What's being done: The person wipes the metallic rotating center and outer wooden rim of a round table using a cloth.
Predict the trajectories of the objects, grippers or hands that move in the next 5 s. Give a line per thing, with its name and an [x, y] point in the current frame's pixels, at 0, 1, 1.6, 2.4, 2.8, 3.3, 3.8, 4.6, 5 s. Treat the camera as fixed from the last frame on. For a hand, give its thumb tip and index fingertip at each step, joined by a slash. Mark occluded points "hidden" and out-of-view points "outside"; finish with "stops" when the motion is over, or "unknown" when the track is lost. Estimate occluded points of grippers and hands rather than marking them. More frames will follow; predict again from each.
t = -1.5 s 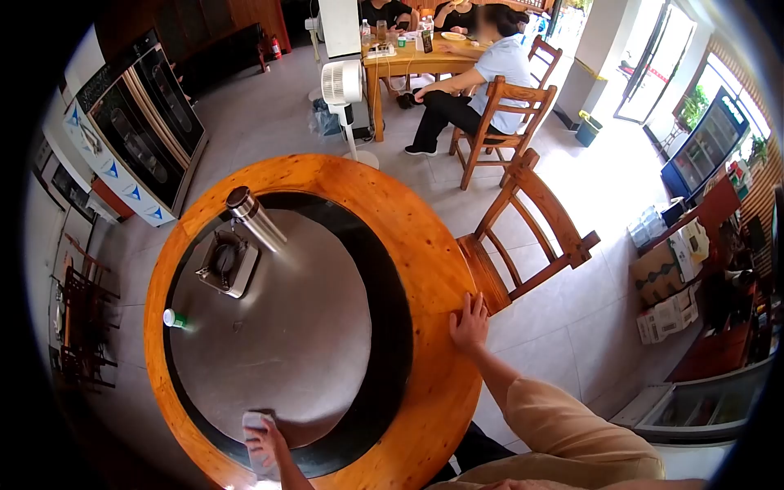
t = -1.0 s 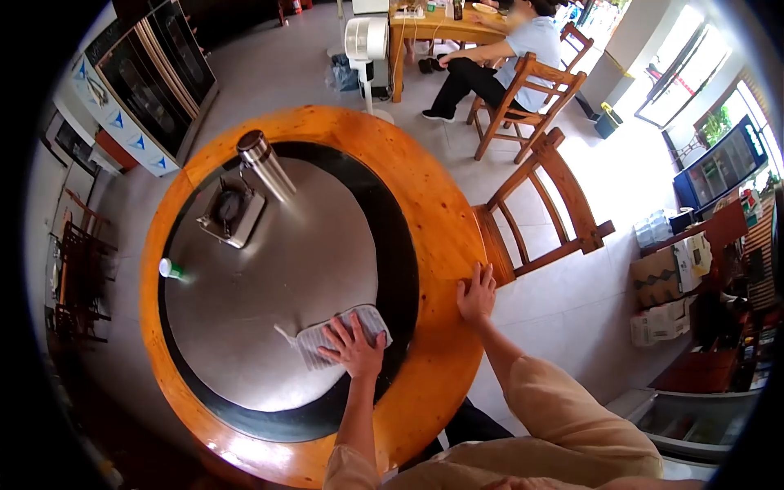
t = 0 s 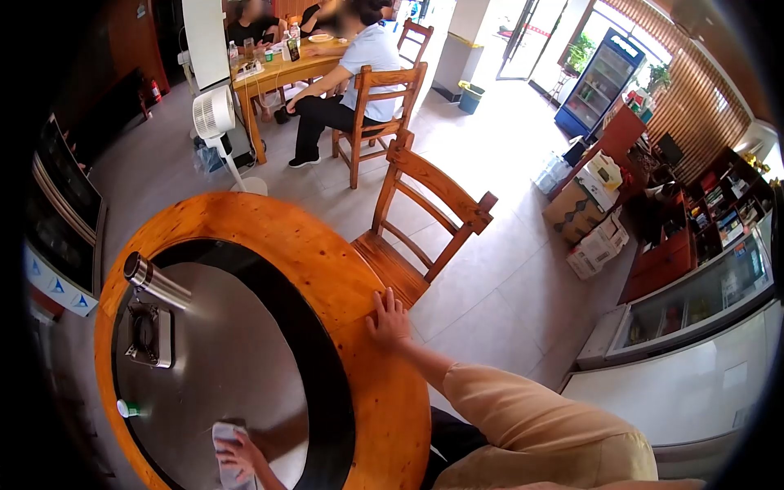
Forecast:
grey striped cloth: [230, 453] outside [310, 453] [247, 440] [270, 483] [280, 483] [282, 483] [305, 384] [236, 334]
round metallic turntable: [214, 374] [209, 385] [205, 390] [207, 387] [208, 386] [208, 395] [206, 398] [206, 402] [203, 394]
left hand: [236, 434]/[217, 441] outside [338, 440]/[297, 444] [280, 440]/[233, 431] [301, 485]/[254, 478] [313, 477]/[270, 475] [312, 474]/[273, 473] [340, 377]/[298, 370] [263, 338]/[233, 319]

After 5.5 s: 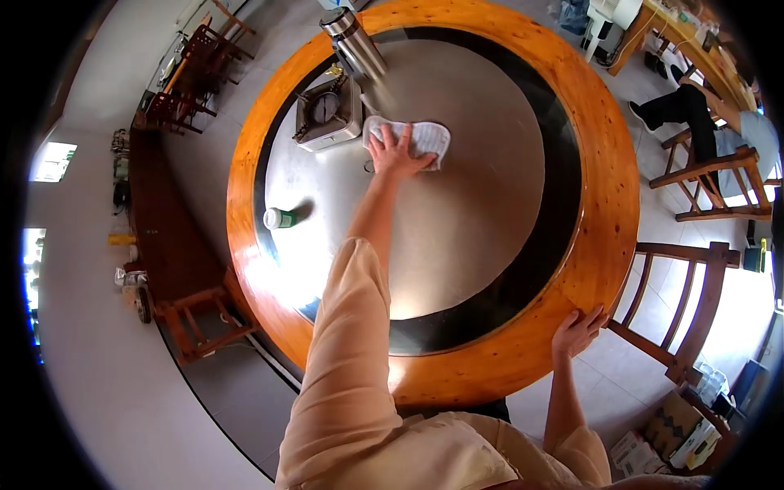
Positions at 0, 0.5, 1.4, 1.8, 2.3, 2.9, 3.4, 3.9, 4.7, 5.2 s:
grey striped cloth: [408, 143] [453, 277] [360, 329] [341, 314] [319, 297] [297, 279] [289, 263] [282, 249] [327, 205] [260, 256]
small green container with white lid: [279, 218] [279, 218] [279, 218] [279, 218] [279, 218] [279, 218] [279, 218] [279, 218] [309, 188] [321, 179]
left hand: [435, 158]/[408, 124] [459, 316]/[464, 271] [380, 348]/[354, 316] [321, 299]/[292, 277] [306, 281]/[293, 265] [309, 281]/[287, 275] [312, 284]/[287, 275] [298, 259]/[254, 237] [332, 226]/[310, 187] [270, 264]/[260, 250]

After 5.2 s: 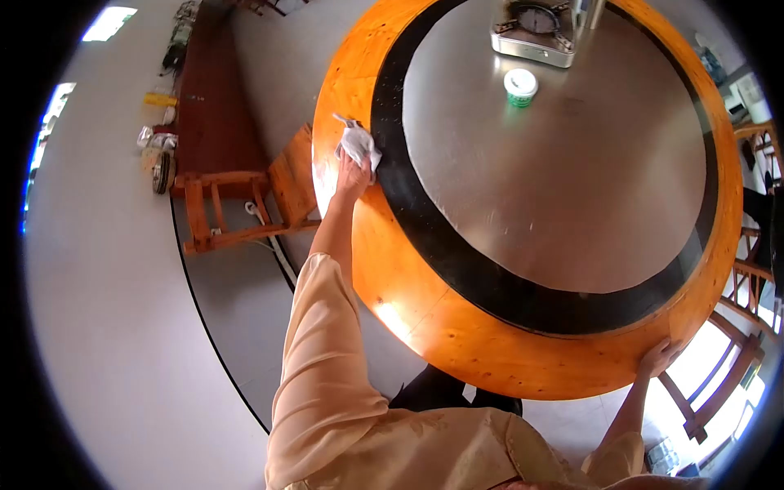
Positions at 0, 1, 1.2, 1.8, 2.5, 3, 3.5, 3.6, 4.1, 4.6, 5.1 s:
grey striped cloth: [359, 146] [563, 363] [550, 357] [462, 336] [608, 364] stops
left hand: [375, 159]/[365, 138] [559, 388]/[572, 368] [548, 377]/[550, 358] [474, 362]/[478, 339] [606, 405]/[623, 381] [495, 325]/[457, 318] [504, 326]/[462, 322] unknown
right hand: [670, 338]/[683, 337] [668, 337]/[682, 342] [668, 336]/[683, 342] [669, 340]/[683, 346] [667, 340]/[682, 346] [672, 320]/[670, 315] [670, 303]/[663, 308] [667, 302]/[662, 306] [681, 347]/[672, 344] [673, 390]/[669, 385] [607, 429]/[612, 430]

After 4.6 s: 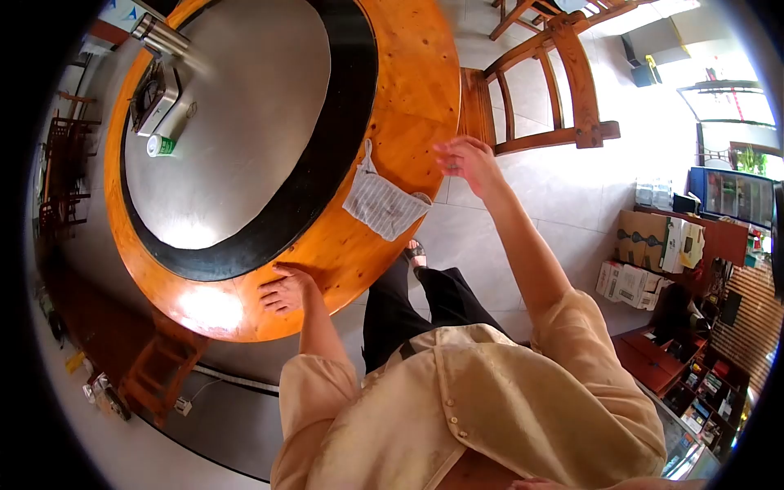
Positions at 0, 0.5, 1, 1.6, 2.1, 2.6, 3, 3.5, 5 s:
grey striped cloth: [383, 202] [383, 202] [371, 197] [392, 137] outside outside outside [362, 15] [366, 197]
left hand: [274, 266]/[257, 290] [273, 266]/[256, 291] [273, 267]/[257, 291] [274, 268]/[258, 292] [332, 227]/[290, 258] [335, 239]/[293, 270] [334, 240]/[291, 268] [333, 228]/[291, 260] [356, 419]/[348, 419]
right hand: [454, 140]/[449, 142] [486, 234]/[494, 231] [382, 229]/[373, 204] [415, 141]/[402, 132] outside outside outside [376, 18]/[361, 13] [373, 228]/[358, 204]

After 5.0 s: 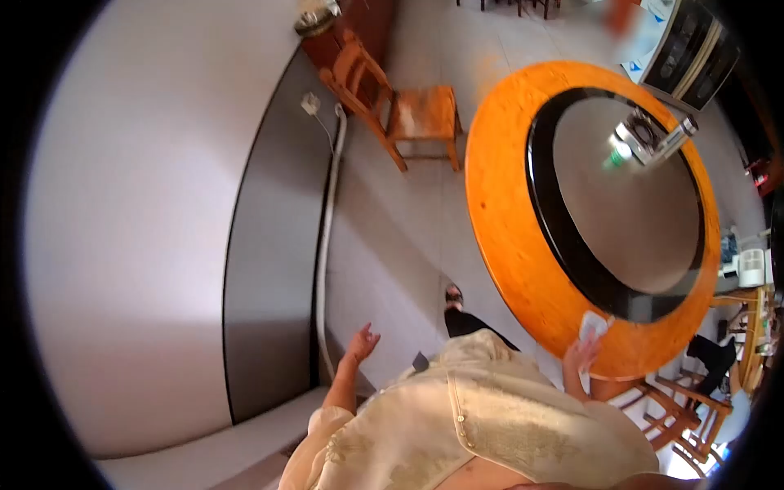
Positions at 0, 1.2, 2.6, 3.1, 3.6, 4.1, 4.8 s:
grey striped cloth: [592, 331] [491, 186] [515, 208] [511, 195] [524, 126] [524, 126] [519, 111]
left hand: [379, 335]/[368, 323] [330, 173]/[328, 172] [483, 115]/[486, 117] [538, 104]/[541, 110] [534, 80]/[535, 84] [522, 57]/[526, 60] [520, 34]/[519, 36]
right hand: [578, 342]/[595, 329] [480, 195]/[488, 181] [500, 203]/[512, 210] [502, 176]/[511, 195] [516, 111]/[525, 127] [517, 114]/[529, 128] [526, 109]/[525, 123]

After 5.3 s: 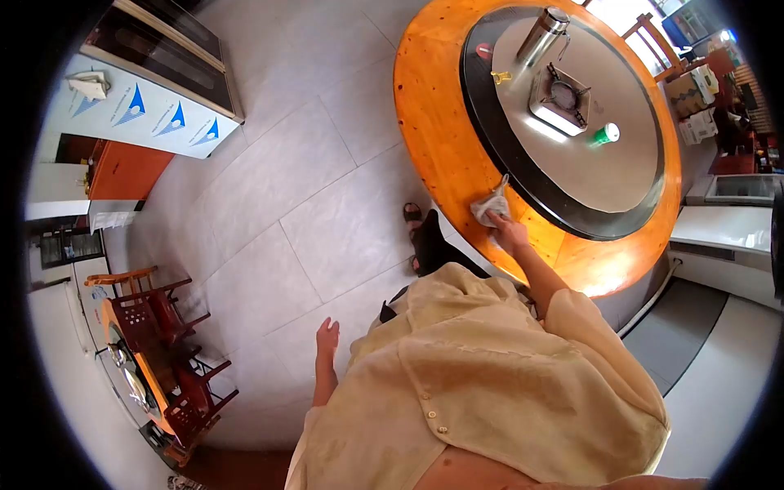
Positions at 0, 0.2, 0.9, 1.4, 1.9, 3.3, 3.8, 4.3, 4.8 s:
grey striped cloth: [491, 208] [547, 232] [434, 107] [307, 128] [432, 128] [386, 109] [382, 104] [491, 174] [428, 74]
left hand: [335, 323]/[329, 318] [327, 305]/[321, 300] [274, 251]/[273, 251] [260, 158]/[259, 157] [241, 139]/[243, 138] [262, 96]/[266, 94] [265, 93]/[271, 91] [269, 103]/[273, 99] [289, 101]/[294, 98]
right hand: [495, 233]/[488, 211] [538, 241]/[545, 223] [412, 120]/[431, 105] [315, 125]/[311, 114] [438, 137]/[449, 133] [406, 111]/[397, 117] [395, 102]/[387, 111] [490, 175]/[495, 182] [408, 83]/[415, 71]

